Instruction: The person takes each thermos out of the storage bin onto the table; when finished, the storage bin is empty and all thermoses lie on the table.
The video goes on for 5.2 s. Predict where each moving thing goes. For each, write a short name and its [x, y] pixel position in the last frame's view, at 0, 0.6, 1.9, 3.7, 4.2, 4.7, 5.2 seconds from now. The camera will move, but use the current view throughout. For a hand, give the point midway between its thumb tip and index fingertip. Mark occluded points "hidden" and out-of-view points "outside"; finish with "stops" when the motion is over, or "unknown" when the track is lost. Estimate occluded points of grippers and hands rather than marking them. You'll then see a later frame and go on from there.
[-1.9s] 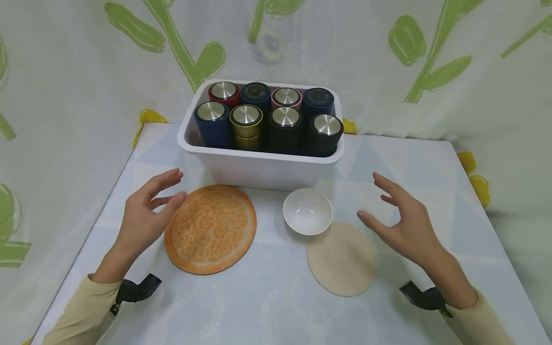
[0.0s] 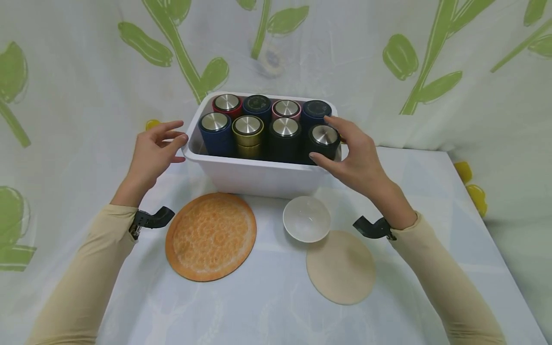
black thermos with steel cap: [320, 150] [316, 151] [311, 141] hidden hidden [376, 86] [358, 107]

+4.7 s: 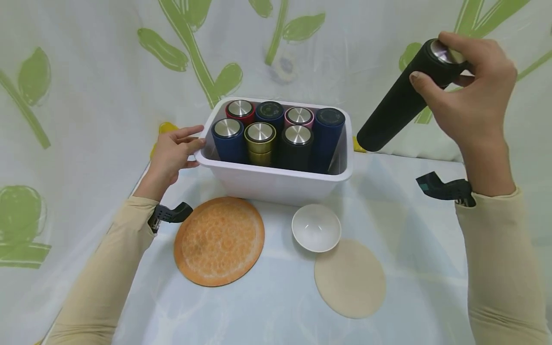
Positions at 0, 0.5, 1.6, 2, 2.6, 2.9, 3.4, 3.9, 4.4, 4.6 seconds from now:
black thermos with steel cap: [400, 103] [378, 120] [363, 138] [363, 138] [374, 124] stops
right hand: [429, 54] [393, 79] [367, 108] [369, 107] [375, 98] [372, 96] [361, 94] [336, 107] [322, 117] [320, 119]

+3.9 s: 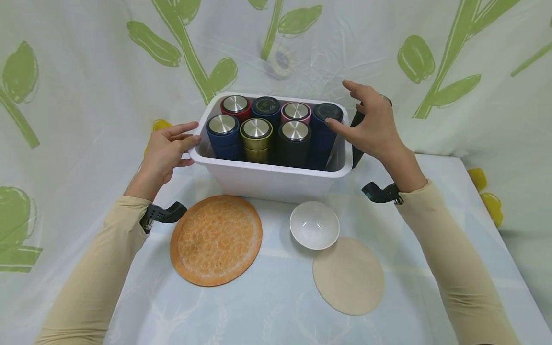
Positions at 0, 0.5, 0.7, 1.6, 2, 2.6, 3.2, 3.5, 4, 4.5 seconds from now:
right hand: [334, 102] [320, 113] [317, 114] stops

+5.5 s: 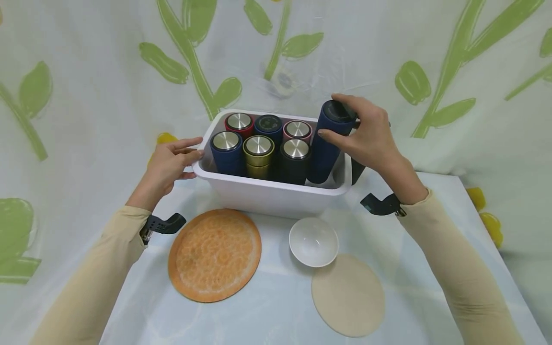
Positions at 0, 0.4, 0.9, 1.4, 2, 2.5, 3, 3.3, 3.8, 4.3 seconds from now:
navy thermos with dark cap: [327, 143] [333, 136] [340, 126] [354, 117] hidden hidden [421, 123] [427, 131] [435, 138] [427, 142]
right hand: [325, 115] [334, 103] [346, 91] [363, 82] unknown

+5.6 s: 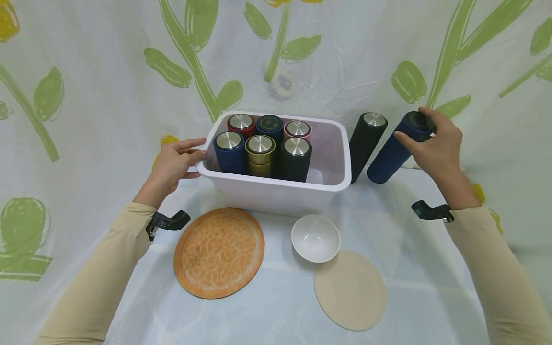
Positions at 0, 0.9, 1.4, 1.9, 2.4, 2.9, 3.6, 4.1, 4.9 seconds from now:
right hand: [408, 120] [403, 122] [409, 118] [415, 111] [417, 110] [411, 108] [388, 115] [359, 127] [312, 153]

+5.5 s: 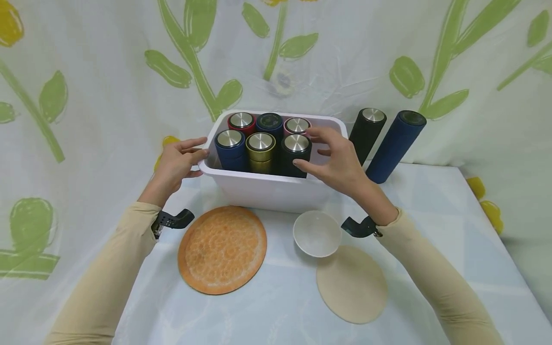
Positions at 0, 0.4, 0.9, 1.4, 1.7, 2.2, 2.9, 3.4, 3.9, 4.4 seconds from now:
black thermos with steel cap: [294, 160] [294, 160] [294, 162] [296, 162] [296, 162] [299, 164] [300, 165] [303, 164] [309, 158] [316, 154]
right hand: [299, 148] [292, 147] [289, 149] [288, 153] [290, 153] [292, 155] [293, 156] [297, 154] [307, 143] [317, 136]

